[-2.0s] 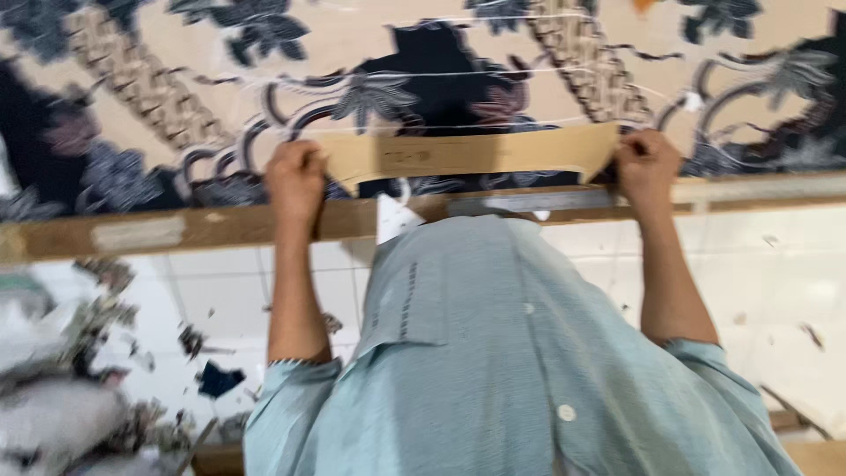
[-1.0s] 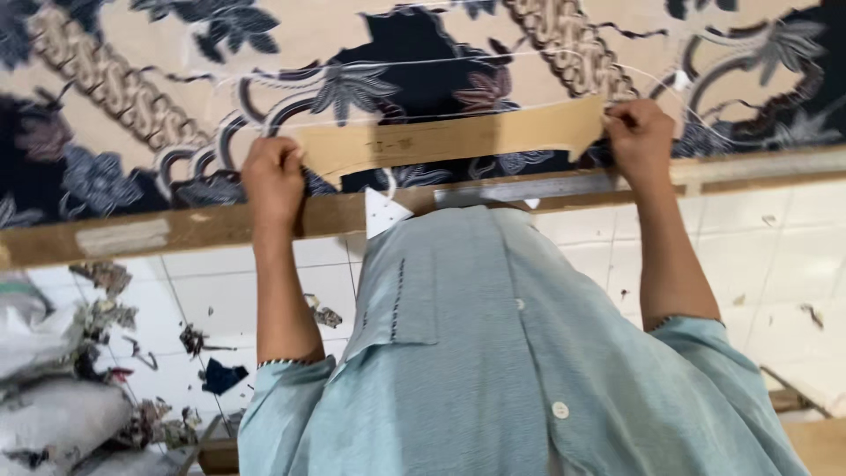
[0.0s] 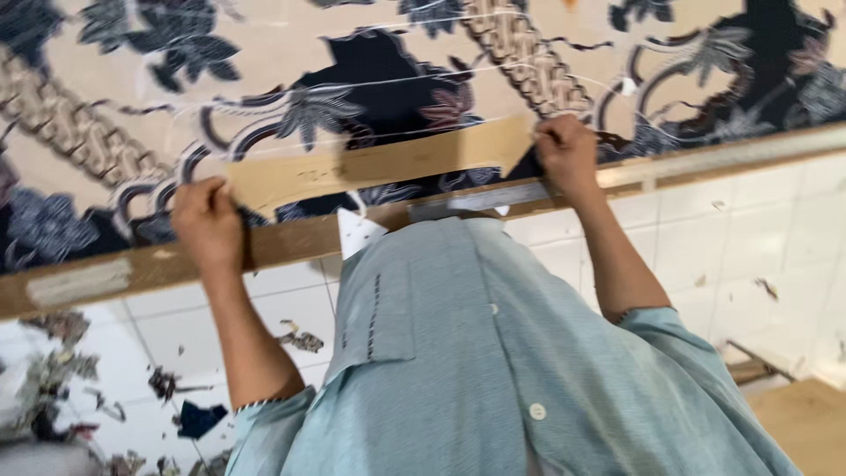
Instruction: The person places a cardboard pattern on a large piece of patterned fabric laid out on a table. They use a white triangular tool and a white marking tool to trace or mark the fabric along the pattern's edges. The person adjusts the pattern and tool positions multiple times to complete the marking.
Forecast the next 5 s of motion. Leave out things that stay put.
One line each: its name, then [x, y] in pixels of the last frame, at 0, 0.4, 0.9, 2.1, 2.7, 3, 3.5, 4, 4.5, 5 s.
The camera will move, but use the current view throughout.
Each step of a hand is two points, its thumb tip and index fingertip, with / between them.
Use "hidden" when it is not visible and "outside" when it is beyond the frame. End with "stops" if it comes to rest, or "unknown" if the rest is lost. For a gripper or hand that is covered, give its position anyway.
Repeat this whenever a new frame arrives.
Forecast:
left hand: [226, 189]/[220, 183] [223, 190]/[219, 185] [223, 186]/[217, 182] [244, 202]/[230, 187] [258, 209]/[235, 189] [257, 211]/[237, 191] [259, 210]/[239, 191] [260, 208]/[238, 190] [259, 209]/[238, 195] [258, 217]/[247, 204]
right hand: [540, 135]/[541, 133] [535, 137]/[540, 138] [536, 136]/[539, 134] [537, 140]/[533, 134] [523, 159]/[536, 135] [522, 160]/[537, 140] [522, 157]/[533, 140] [521, 158]/[536, 138] [551, 156]/[555, 143] [594, 164]/[606, 149]

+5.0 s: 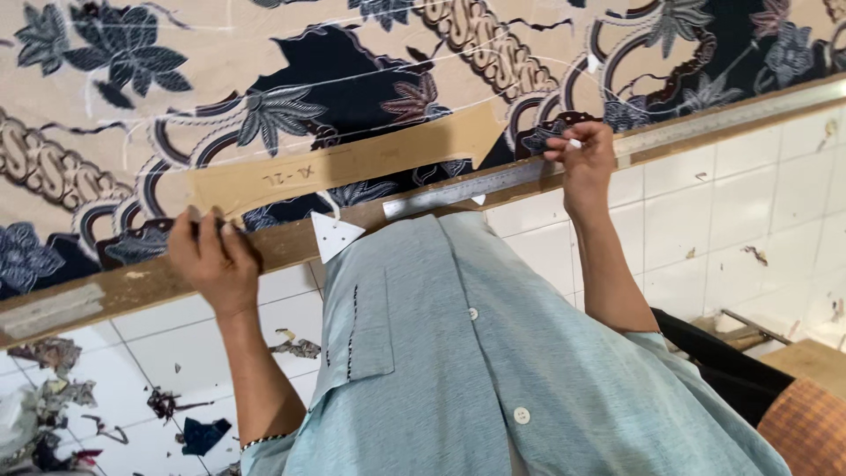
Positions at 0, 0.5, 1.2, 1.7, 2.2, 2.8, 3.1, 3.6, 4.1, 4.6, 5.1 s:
small white marking chalk: [575, 143] [577, 154] [559, 156] [496, 156] [447, 182] [399, 183] [325, 177] [390, 167] [322, 163] [176, 166] [179, 161]
left hand: [225, 228]/[212, 215] [271, 229]/[264, 217] [319, 242]/[316, 229] [236, 257]/[225, 245] [218, 229]/[204, 217] [229, 228]/[212, 214] [237, 229]/[214, 208] [236, 223]/[219, 198] [242, 222]/[219, 195] [226, 211]/[214, 189] [222, 209]/[211, 188]
right hand: [564, 145]/[574, 129] [557, 149]/[562, 141] [551, 159]/[557, 147] [491, 157]/[490, 153] [444, 187]/[450, 179] [397, 188]/[401, 184] [328, 178]/[331, 179] [392, 171]/[389, 160] [328, 167]/[323, 161] [191, 168]/[175, 160] [194, 172]/[179, 164]

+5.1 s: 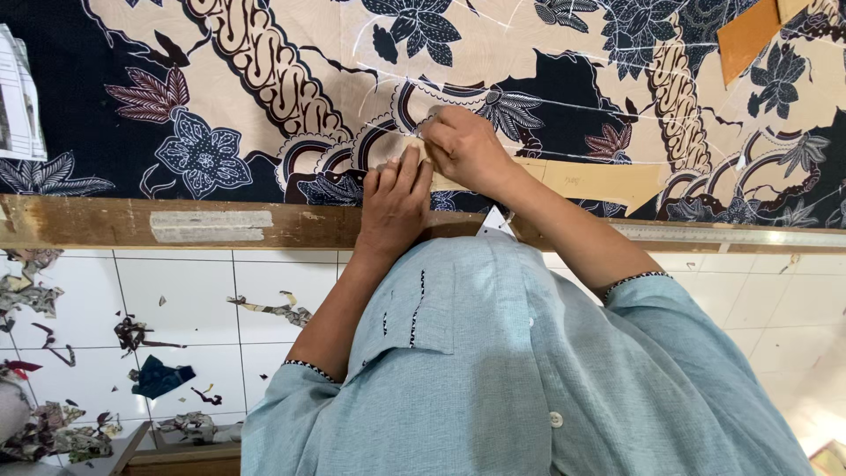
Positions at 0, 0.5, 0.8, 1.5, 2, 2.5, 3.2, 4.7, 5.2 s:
tan cardboard pattern: [542, 177] [543, 177] [524, 172] [526, 169] [516, 170] [514, 170] [508, 173] [492, 173] [494, 171]
left hand: [424, 183]/[425, 162] [419, 186]/[436, 164] [421, 187]/[440, 161] [525, 202]/[528, 177] [514, 202]/[529, 178] [519, 202]/[539, 176] [625, 210]/[640, 189] [618, 211]/[629, 194] [620, 209]/[633, 189]
right hand: [427, 144]/[423, 133] [442, 159]/[441, 148] [526, 166]/[527, 162] [520, 168]/[524, 159] [537, 178]/[544, 167] [654, 168]/[659, 164] [683, 150]/[683, 150] [615, 168]/[612, 160] [651, 173]/[654, 169]

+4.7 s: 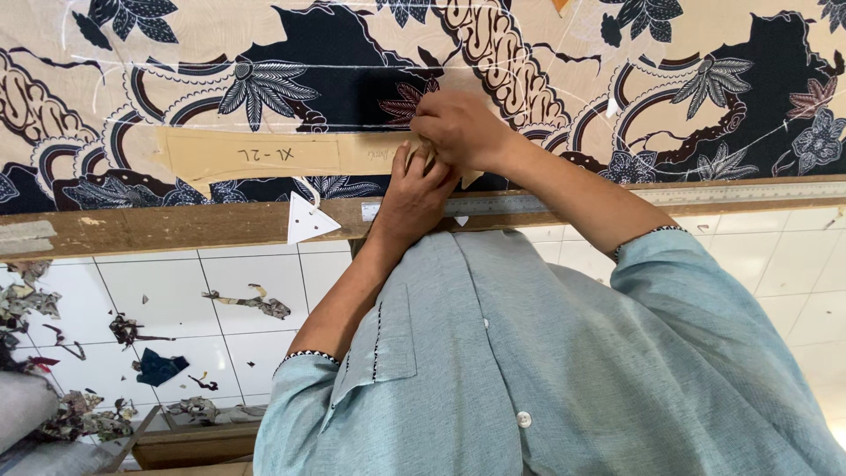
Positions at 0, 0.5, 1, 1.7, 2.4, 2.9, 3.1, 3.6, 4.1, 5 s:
small white marking chalk: hidden hidden [515, 129] [499, 125] [501, 136] [505, 144] [506, 147] [509, 154] [513, 148] [506, 155]
left hand: [446, 185]/[457, 164] [447, 182]/[458, 157] [464, 176]/[472, 159] [469, 164]/[490, 143] [467, 168]/[487, 148] [468, 168]/[489, 147] [469, 169]/[488, 149] [467, 166]/[495, 148] [466, 160]/[494, 149] [461, 168]/[499, 148]
right hand: [425, 136]/[417, 127] [484, 135]/[483, 130] [524, 128]/[522, 121] [505, 127]/[505, 122] [516, 151]/[505, 141] [515, 163]/[504, 151] [546, 166]/[539, 155] [517, 154]/[516, 155] [518, 150]/[518, 155] [507, 161]/[507, 162]

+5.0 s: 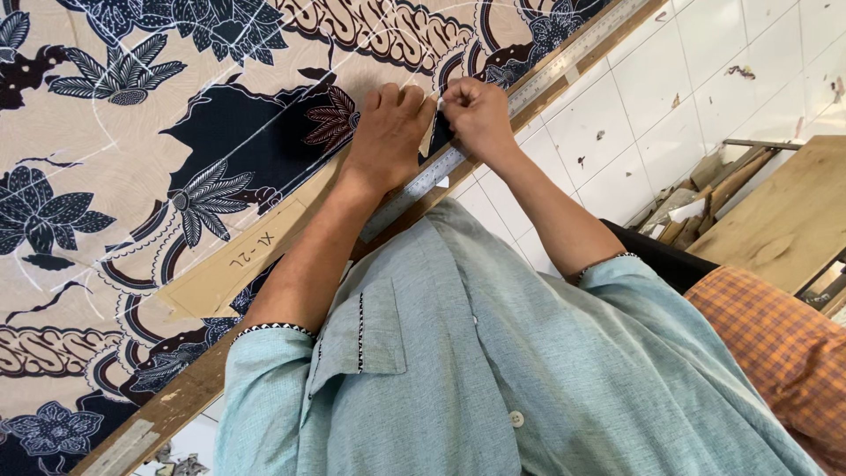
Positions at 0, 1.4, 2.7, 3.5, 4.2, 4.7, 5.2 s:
tan cardboard pattern: [291, 216] [290, 213] [285, 219] [293, 215] [300, 202] stops
small white marking chalk: [440, 102] [431, 162] [419, 151] [482, 121] [426, 140] [245, 284] [157, 325]
left hand: [411, 143]/[429, 102] [415, 147]/[430, 96] [399, 139]/[422, 107] [400, 139]/[420, 110] [269, 268]/[266, 243] [193, 350]/[185, 333] [222, 338]/[204, 323]
right hand: [445, 105]/[446, 106] [439, 159]/[435, 163] [428, 155]/[418, 150] [490, 123]/[484, 119] [429, 146]/[423, 132] [252, 282]/[240, 277] [165, 320]/[148, 323]

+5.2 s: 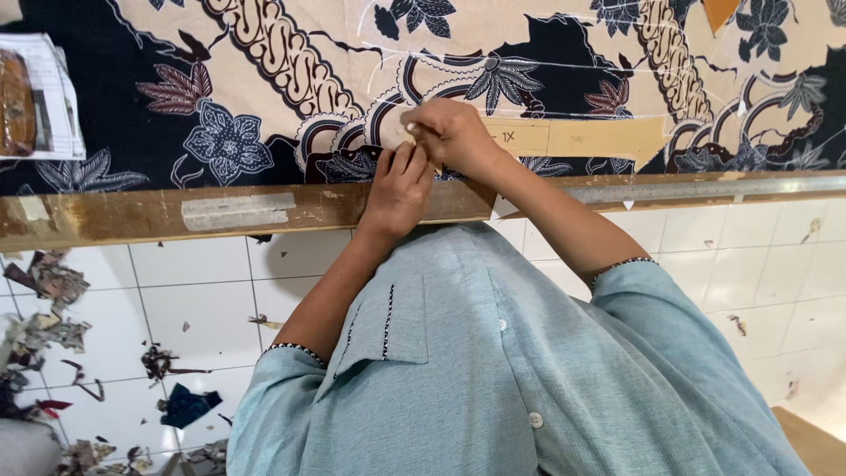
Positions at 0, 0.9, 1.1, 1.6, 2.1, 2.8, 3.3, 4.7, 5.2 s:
tan cardboard pattern: [539, 138] [536, 138] [543, 138] [521, 147] [522, 141] [538, 137] stops
small white marking chalk: [410, 127] hidden hidden hidden hidden [447, 148] hidden [445, 159] [448, 164]
left hand: [426, 180]/[430, 156] [428, 182]/[429, 156] [427, 182]/[428, 156] [429, 183]/[426, 155] [431, 177]/[428, 152] [424, 154]/[427, 150] [418, 139]/[422, 140] [411, 138]/[426, 139] [432, 155]/[428, 148]
right hand: [416, 129]/[409, 119] [395, 128]/[393, 127] [408, 99]/[403, 100] [423, 130]/[406, 129] [422, 116]/[412, 114] [455, 149]/[451, 143] [425, 152]/[419, 144] [455, 171]/[449, 163] [458, 168]/[454, 165]

